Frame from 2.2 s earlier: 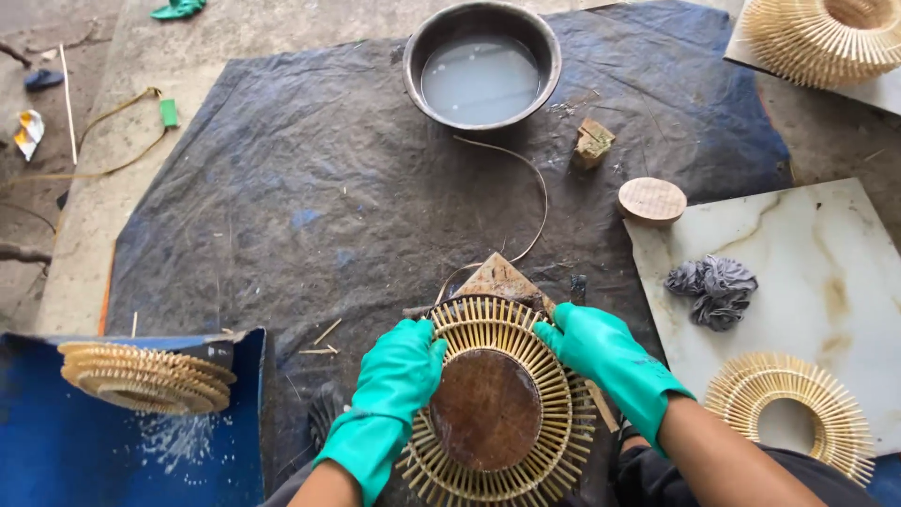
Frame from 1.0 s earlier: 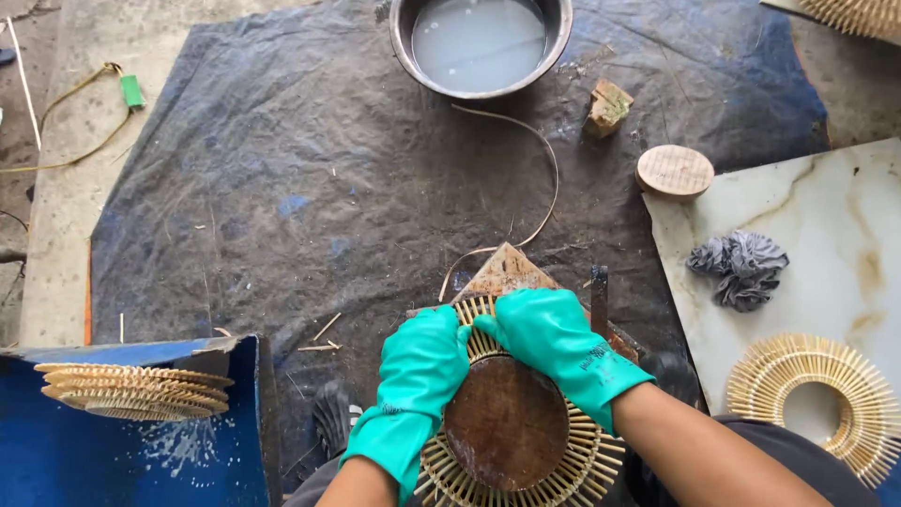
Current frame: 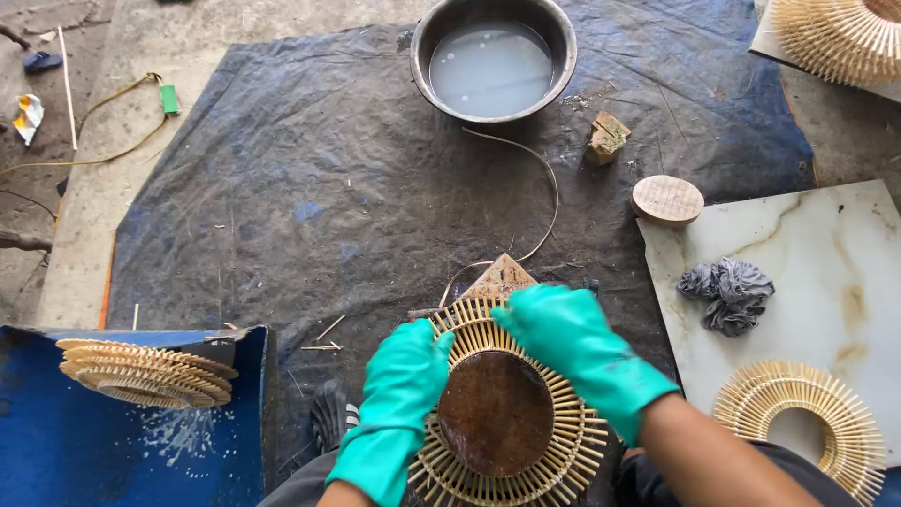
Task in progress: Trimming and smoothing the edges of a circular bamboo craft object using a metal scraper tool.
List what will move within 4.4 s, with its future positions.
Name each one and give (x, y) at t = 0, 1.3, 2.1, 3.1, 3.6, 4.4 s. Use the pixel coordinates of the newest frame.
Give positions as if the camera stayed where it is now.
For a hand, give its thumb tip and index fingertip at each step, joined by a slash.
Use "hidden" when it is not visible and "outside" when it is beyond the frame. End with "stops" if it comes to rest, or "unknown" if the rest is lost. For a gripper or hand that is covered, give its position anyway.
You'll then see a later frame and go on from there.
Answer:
left hand: (444, 339)/(426, 339) (445, 336)/(430, 342) (465, 380)/(423, 315) (484, 409)/(433, 331) (484, 414)/(435, 334) (486, 398)/(438, 330)
right hand: (498, 318)/(525, 322) (495, 307)/(525, 311) (560, 299)/(592, 315) (488, 323)/(521, 327) (527, 342)/(557, 350) (534, 331)/(559, 344)

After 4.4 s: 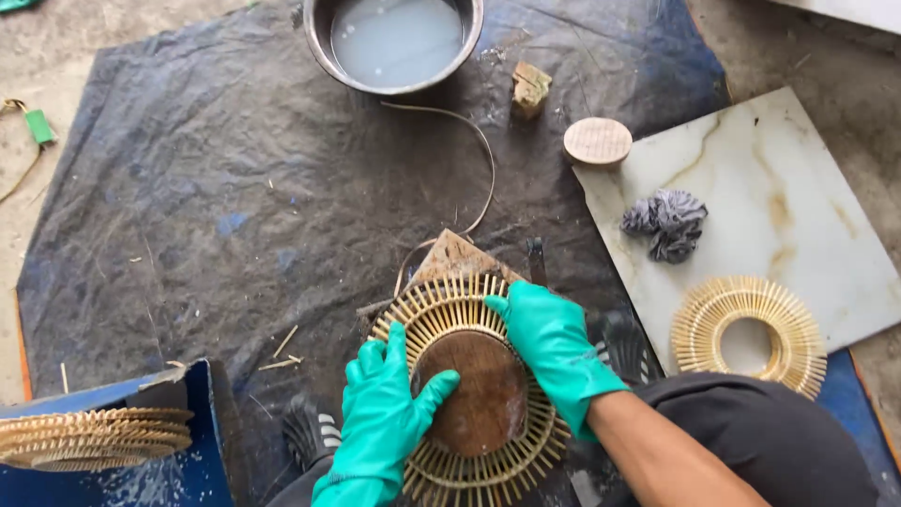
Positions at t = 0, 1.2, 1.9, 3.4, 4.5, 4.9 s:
spoked bamboo ring with brown wooden center disc: (469, 392) (453, 402) (468, 400) (472, 398) (460, 406) (462, 399)
left hand: (452, 387)/(392, 327) (443, 390)/(391, 321) (448, 394)/(394, 323) (455, 382)/(413, 311) (450, 383)/(392, 322) (458, 374)/(410, 310)
right hand: (491, 307)/(519, 315) (454, 315)/(487, 317) (554, 249)/(574, 266) (459, 304)/(487, 301) (484, 319)/(512, 328) (455, 309)/(486, 311)

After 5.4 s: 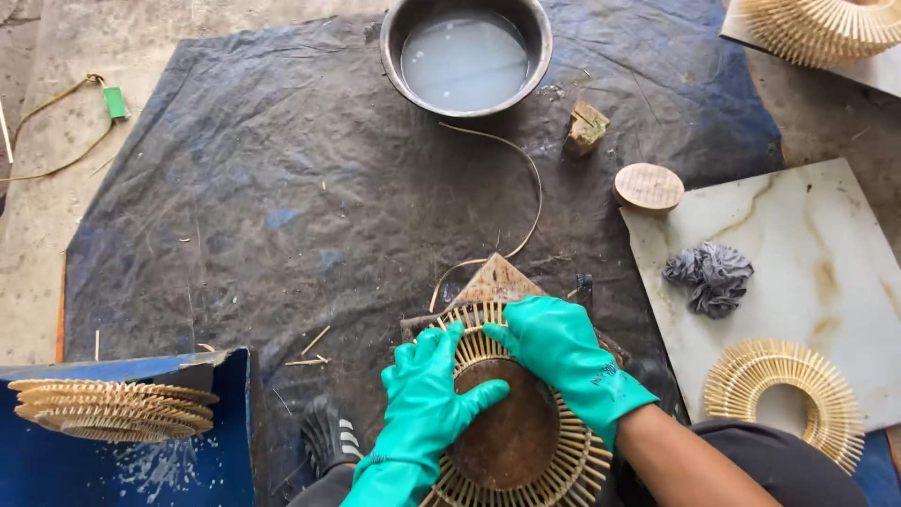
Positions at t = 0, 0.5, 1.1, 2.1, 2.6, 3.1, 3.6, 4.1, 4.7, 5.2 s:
spoked bamboo ring with brown wooden center disc: (501, 421) (503, 425) (502, 422) (508, 420) (507, 415) (505, 422) (514, 415) (511, 468) (519, 493) (509, 430)
long dark metal scraper blade: (586, 293) (586, 293) (586, 293) (586, 293) (586, 293) (586, 293) (614, 323) (649, 359) (681, 439) (641, 383)
flat narrow bamboo stick: (618, 421) (618, 421) (618, 421) (618, 421) (618, 421) (618, 421) (618, 417) (617, 412) outside (645, 441)
left hand: (503, 395)/(454, 326) (506, 399)/(458, 327) (499, 397)/(438, 336) (440, 354)/(418, 361) (435, 362)/(410, 339) (493, 427)/(440, 341) (518, 463)/(469, 382) (532, 456)/(492, 393) (566, 500)/(569, 468) (536, 471)/(500, 375)
right hand: (490, 333)/(519, 329) (487, 328)/(516, 324) (521, 335)/(551, 341) (551, 327)/(577, 340) (554, 335)/(588, 339) (573, 352)/(601, 355) (587, 389)/(621, 366) (666, 448)/(666, 450) outside/(631, 463) (646, 434)/(662, 425)

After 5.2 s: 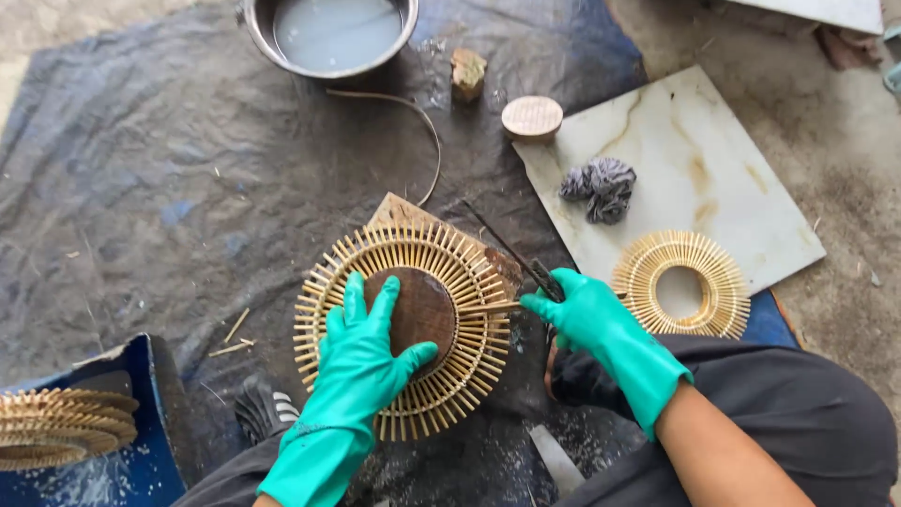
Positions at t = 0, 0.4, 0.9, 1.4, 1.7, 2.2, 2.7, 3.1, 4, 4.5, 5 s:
spoked bamboo ring with brown wooden center disc: (404, 324) (404, 328) (398, 327) (394, 324) (394, 324) (389, 320) (386, 319) (384, 312) (383, 305) (393, 304) (392, 301)
long dark metal scraper blade: (521, 262) (524, 263) (510, 267) (527, 248) (503, 262) (505, 255) (497, 265) (499, 259) (622, 346) (563, 243) (534, 262)
flat narrow bamboo stick: (524, 303) (527, 305) (521, 311) (531, 287) (519, 299) (517, 293) (514, 302) (510, 293) (490, 350) (538, 284) (522, 296)
left hand: (432, 352)/(387, 277) (426, 359)/(396, 280) (433, 354)/(386, 279) (423, 353)/(382, 283) (426, 355)/(384, 277) (421, 349)/(378, 273) (409, 358)/(386, 276) (416, 344)/(381, 270) (416, 347)/(388, 272) (422, 342)/(386, 269) (412, 348)/(392, 268)
right hand: (526, 299)/(544, 293) (526, 300)/(544, 301) (517, 306)/(534, 294) (524, 287)/(544, 290) (508, 298)/(523, 289) (507, 289)/(526, 291) (504, 299)/(520, 294) (501, 291)/(519, 293) (504, 344)/(491, 325) (530, 279)/(548, 289) (511, 290)/(533, 299)

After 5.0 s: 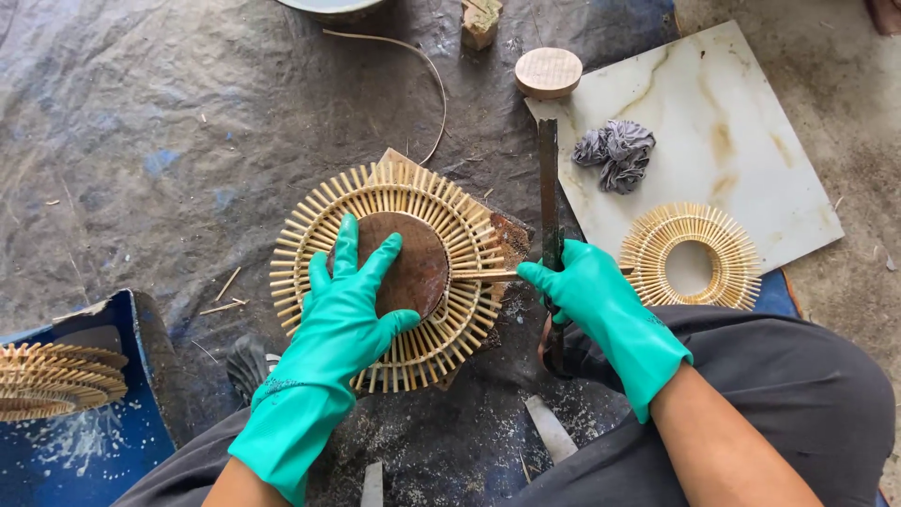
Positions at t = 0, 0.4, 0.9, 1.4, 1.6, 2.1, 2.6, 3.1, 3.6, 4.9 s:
spoked bamboo ring with brown wooden center disc: (391, 273) (399, 277) (400, 274) (404, 289) (405, 285) (402, 288) (405, 288) (400, 291) (396, 297) (392, 301)
long dark metal scraper blade: (550, 239) (556, 230) (636, 197) (697, 313) (695, 307) (692, 269) (567, 232) (569, 224) (551, 231) (547, 364)
flat narrow bamboo stick: (532, 273) (537, 265) (535, 270) (522, 325) (522, 313) (524, 302) (540, 263) (544, 258) (530, 261) (544, 422)
left hand: (412, 325)/(393, 237) (431, 313)/(382, 232) (432, 315)/(393, 233) (425, 323)/(407, 240) (418, 323)/(414, 243) (425, 333)/(420, 258) (435, 332)/(406, 251) (423, 345)/(413, 257) (432, 340)/(398, 251) (436, 331)/(388, 251)
right hand: (521, 266)/(544, 278) (527, 257)/(549, 270) (554, 265)/(555, 264) (535, 319)/(530, 295) (538, 313)/(533, 288) (550, 291)/(547, 275) (530, 258)/(550, 266) (536, 253)/(556, 260) (521, 254)/(544, 260) (545, 375)/(526, 359)

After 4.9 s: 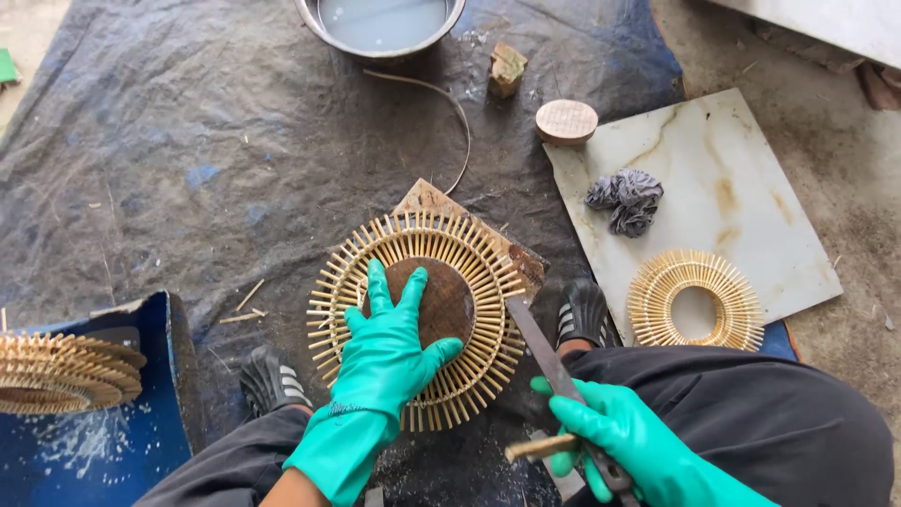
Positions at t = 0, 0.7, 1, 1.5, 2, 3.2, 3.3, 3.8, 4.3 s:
spoked bamboo ring with brown wooden center disc: (418, 315) (416, 304) (414, 303) (412, 302) (411, 306) (415, 294) stops
long dark metal scraper blade: (563, 387) (555, 248) (550, 242) (554, 255) (558, 374) (624, 258) (596, 255) (574, 265) (562, 283)
flat narrow bamboo stick: (558, 444) (539, 275) (538, 272) (540, 274) (546, 418) (568, 280) (556, 274) (548, 281) (542, 289)
left hand: (458, 348)/(418, 269) (442, 353)/(416, 263) (436, 355)/(422, 264) (443, 349)/(423, 266) (449, 343)/(416, 266) (445, 332)/(406, 262) (448, 331)/(408, 256) (442, 336)/(423, 254) (436, 342)/(428, 256)
right hand: (562, 396)/(542, 383) (528, 271)/(552, 266) (528, 271)/(561, 267) (531, 270)/(548, 268) (554, 366)/(543, 355) (573, 278)/(616, 225) (553, 270)/(585, 237) (538, 278)/(561, 270) (532, 287)/(554, 280)

